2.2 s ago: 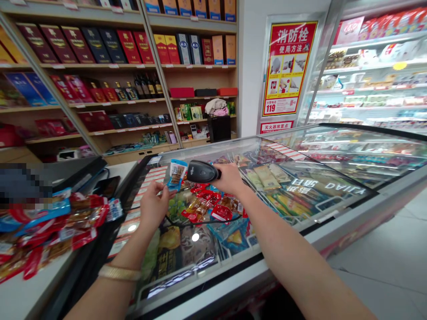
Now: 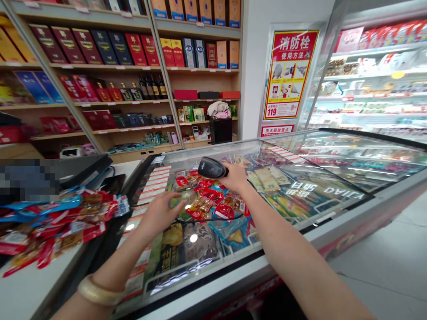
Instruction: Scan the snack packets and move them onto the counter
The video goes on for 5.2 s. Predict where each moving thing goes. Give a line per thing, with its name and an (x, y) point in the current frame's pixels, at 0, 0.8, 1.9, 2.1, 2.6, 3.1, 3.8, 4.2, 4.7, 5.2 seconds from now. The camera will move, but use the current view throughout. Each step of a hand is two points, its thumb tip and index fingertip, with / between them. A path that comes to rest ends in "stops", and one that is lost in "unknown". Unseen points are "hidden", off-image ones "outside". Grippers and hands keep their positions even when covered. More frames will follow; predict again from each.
black barcode scanner: (212, 168) (211, 169) (199, 186) (205, 179) (215, 171) (215, 169) (217, 168) (201, 180) (193, 186) (193, 186)
red snack packet: (185, 199) (174, 195) (169, 186) (119, 175) hidden hidden hidden hidden hidden hidden
red snack packet: (202, 206) (202, 206) (202, 206) (202, 206) (202, 206) (202, 206) (172, 188) (153, 176) (146, 180) (146, 181)
left hand: (184, 200)/(179, 198) (170, 195)/(174, 196) (155, 188)/(161, 189) (100, 183)/(112, 180) (38, 196)/(40, 199) (201, 205)/(199, 197) unknown
right hand: (215, 178)/(216, 172) (215, 179)/(215, 173) (207, 193)/(203, 184) (212, 186)/(209, 179) (219, 180)/(218, 173) (223, 177)/(220, 170) (221, 176)/(221, 171) (207, 188)/(205, 179) (198, 196)/(196, 185) (198, 197)/(196, 185)

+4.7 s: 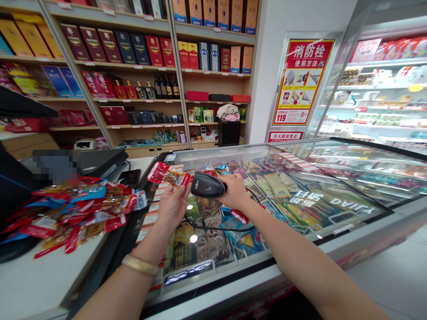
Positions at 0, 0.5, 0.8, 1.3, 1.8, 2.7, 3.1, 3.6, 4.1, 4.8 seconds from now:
black barcode scanner: (207, 186) (208, 186) (212, 181) (228, 167) (229, 166) (226, 169) (224, 171) (217, 182) (216, 183) (223, 176)
red snack packet: (169, 176) (170, 177) (168, 176) (62, 161) hidden hidden hidden hidden hidden hidden
red snack packet: hidden hidden hidden hidden hidden (201, 181) (181, 179) (185, 181) (184, 181) (46, 189)
left hand: (187, 184)/(179, 177) (188, 184)/(180, 178) (179, 181)/(175, 178) (77, 175)/(77, 174) unknown
right hand: (212, 196)/(210, 185) (212, 197)/(211, 185) (217, 191)/(216, 184) (228, 177)/(230, 174) (233, 176)/(233, 173) (228, 178)/(230, 174) (228, 181)/(228, 174) (224, 188)/(221, 181) (223, 190)/(221, 183) (228, 183)/(227, 178)

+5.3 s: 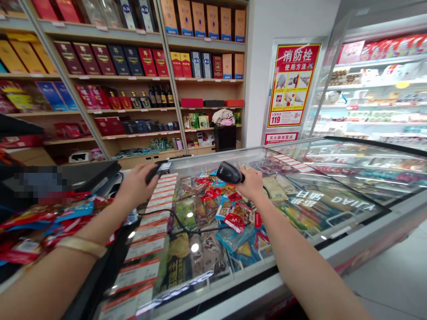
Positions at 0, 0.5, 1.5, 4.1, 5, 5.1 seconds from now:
black barcode scanner: (230, 173) (232, 170) (221, 178) (216, 185) stops
blue snack packet: hidden (216, 179) (159, 202) (63, 187) hidden hidden
left hand: (157, 176)/(159, 168) (213, 176)/(217, 173) (167, 194)/(175, 187) (98, 183)/(94, 178) (176, 200)/(177, 201) (172, 198)/(172, 199)
right hand: (234, 182)/(234, 177) (238, 178)/(239, 174) (226, 187)/(226, 180) (223, 193)/(220, 185) stops

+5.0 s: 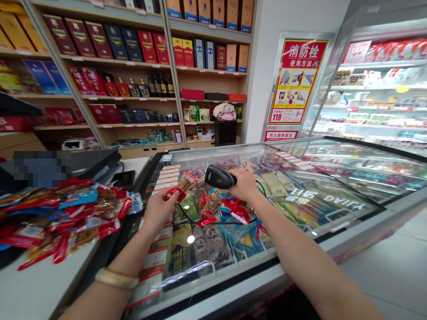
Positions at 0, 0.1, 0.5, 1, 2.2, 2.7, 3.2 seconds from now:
black barcode scanner: (220, 178) (219, 178) (214, 185) (212, 187) (221, 177) stops
red snack packet: (182, 186) (181, 183) (173, 186) (173, 186) (54, 189) hidden hidden
red snack packet: (209, 212) (209, 212) (209, 212) (209, 212) (209, 212) (207, 211) (170, 196)
left hand: (180, 191)/(180, 192) (177, 189)/(177, 190) (168, 184)/(165, 186) (167, 185)/(164, 185) (85, 188)/(80, 180) (202, 201)/(202, 208) (174, 188)/(172, 186)
right hand: (225, 186)/(224, 178) (225, 186)/(224, 178) (220, 193)/(218, 184) (219, 194)/(217, 185) (226, 185)/(224, 178) stops

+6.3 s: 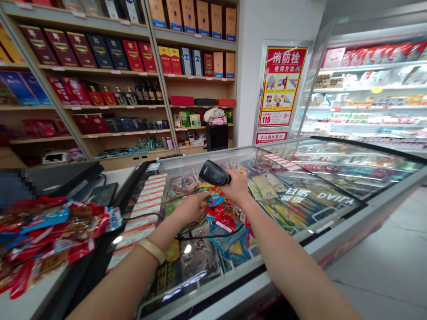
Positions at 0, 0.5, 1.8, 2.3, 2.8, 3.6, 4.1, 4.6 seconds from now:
black barcode scanner: (214, 174) (212, 175) (197, 195) (206, 187) (213, 175) (220, 169) (215, 175) (203, 185)
blue snack packet: (210, 199) (174, 193) (155, 194) (32, 185) hidden hidden hidden hidden
red snack packet: hidden hidden hidden hidden hidden (222, 200) (177, 197) (160, 195)
left hand: (206, 209)/(213, 198) (180, 196)/(179, 199) (159, 196)/(160, 193) (43, 192)/(37, 193) (79, 188)/(77, 184) (229, 216)/(229, 206) (187, 205)/(182, 191) (171, 198)/(164, 188)
right hand: (218, 183)/(218, 176) (216, 185)/(216, 177) (203, 204)/(202, 194) (210, 194)/(209, 187) (218, 185)/(218, 177) (223, 178)/(224, 173) (221, 184)/(220, 177) (208, 194)/(207, 185)

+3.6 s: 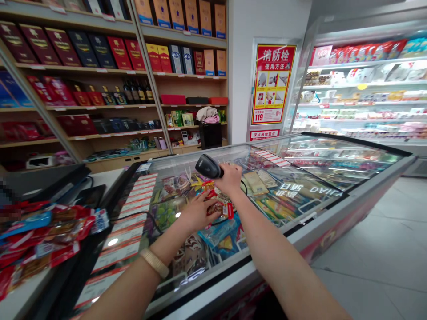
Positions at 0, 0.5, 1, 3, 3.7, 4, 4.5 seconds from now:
black barcode scanner: (209, 167) (205, 173) (191, 184) (190, 188) (195, 183) (195, 179) (186, 193)
red snack packet: (209, 197) (163, 197) (145, 195) hidden (85, 211) stops
blue snack packet: hidden hidden (177, 208) (177, 208) (177, 206) (161, 202) (143, 193)
left hand: (218, 213)/(219, 203) (175, 204)/(170, 190) (159, 198)/(152, 189) unknown
right hand: (212, 176)/(214, 171) (210, 182)/(209, 175) (196, 192)/(196, 183) (195, 196)/(195, 187) (197, 192)/(199, 183) (200, 188)/(200, 181) (193, 200)/(190, 190)

